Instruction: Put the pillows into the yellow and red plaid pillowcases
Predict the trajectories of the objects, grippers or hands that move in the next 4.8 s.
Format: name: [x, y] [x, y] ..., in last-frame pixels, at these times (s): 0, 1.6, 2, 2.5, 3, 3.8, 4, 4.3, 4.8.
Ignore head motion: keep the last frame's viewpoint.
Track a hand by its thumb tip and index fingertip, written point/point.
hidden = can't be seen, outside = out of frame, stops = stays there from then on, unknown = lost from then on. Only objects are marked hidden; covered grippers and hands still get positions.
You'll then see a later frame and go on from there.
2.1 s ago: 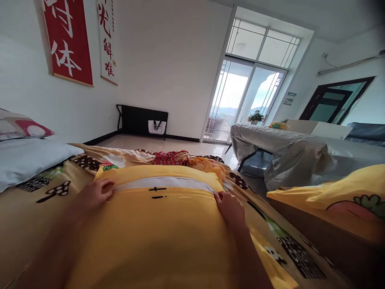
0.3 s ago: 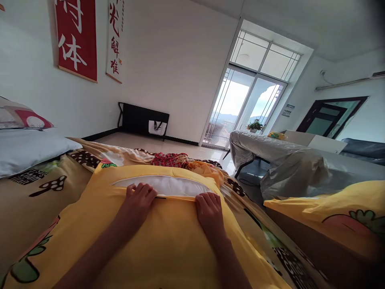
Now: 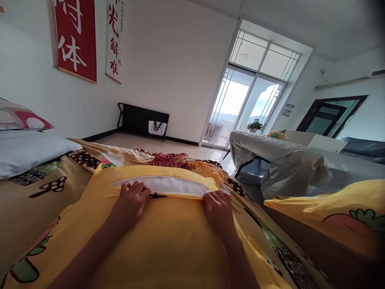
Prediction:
pillow in yellow pillowcase: [162, 226] [128, 234] [125, 238] [124, 239] [124, 240] [140, 232] [144, 233] stops
left hand: [145, 194]/[149, 196] [118, 198]/[123, 190] [174, 234]/[187, 218] [178, 246]/[193, 231] [173, 243]/[194, 230] [211, 210]/[209, 217] [215, 214]/[214, 222] [209, 215]/[211, 221] [211, 216]/[212, 222]
right hand: [207, 198]/[203, 201] [202, 210]/[202, 217] [209, 222]/[207, 232] [201, 213]/[209, 224] [204, 216]/[208, 225] [210, 210]/[216, 219] [209, 209]/[216, 218] [209, 209]/[216, 218] [211, 212]/[216, 219]

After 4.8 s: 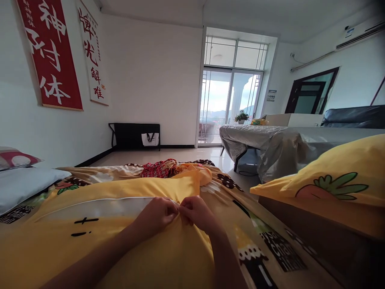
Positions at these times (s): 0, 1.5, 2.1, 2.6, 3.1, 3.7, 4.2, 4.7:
left hand: [175, 214]/[179, 220] [171, 208]/[174, 208] [171, 202]/[169, 206] [164, 203]/[170, 203] [168, 200]/[168, 203] [155, 199]/[158, 203] stops
right hand: [178, 210]/[182, 217] [176, 210]/[174, 208] [181, 207]/[177, 208] [177, 202]/[175, 200] [175, 206]/[172, 208] [169, 206]/[161, 205] [168, 212]/[159, 219] [169, 206]/[163, 209]

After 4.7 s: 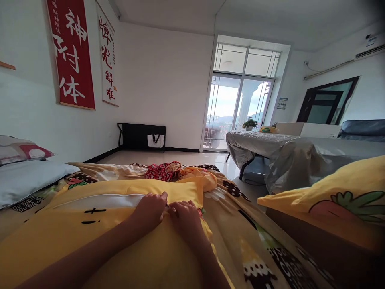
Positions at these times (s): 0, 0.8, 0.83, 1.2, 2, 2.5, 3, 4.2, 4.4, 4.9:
pillow in yellow pillowcase: [108, 238] [107, 237] [105, 237] [122, 240] [106, 231] [97, 240] [84, 245] [80, 246] [83, 246] [84, 244]
left hand: [161, 203]/[163, 205] [135, 200]/[133, 211] [132, 201]/[130, 211] [107, 209]/[109, 218] [102, 211]/[109, 217] [98, 208]/[101, 218] [77, 209]/[77, 222] [28, 212]/[22, 226] [26, 213]/[18, 228] [30, 212]/[21, 225]
right hand: [173, 209]/[168, 212] [180, 209]/[177, 217] [180, 210]/[177, 217] [180, 215]/[176, 223] [119, 210]/[113, 214] [118, 210]/[113, 218] [115, 210]/[112, 220] [113, 213]/[113, 221] stops

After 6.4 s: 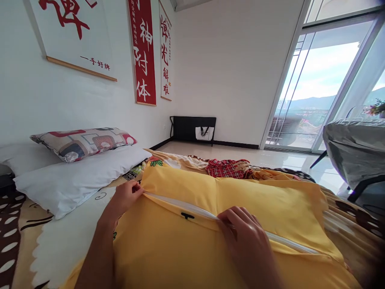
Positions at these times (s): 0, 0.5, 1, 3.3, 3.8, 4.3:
pillow in yellow pillowcase: [196, 239] [195, 240] [198, 235] hidden [215, 245] [219, 241]
left hand: [143, 188]/[140, 193] [141, 191]/[139, 196] [150, 199]/[155, 192] unknown
right hand: [219, 216]/[219, 225] [218, 216]/[218, 226] [215, 214]/[215, 215] unknown

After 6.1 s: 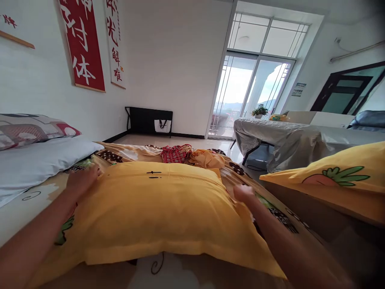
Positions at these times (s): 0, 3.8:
pillow in yellow pillowcase: [159, 202] [158, 213]
right hand: [231, 189]/[233, 189] [227, 176]/[224, 179]

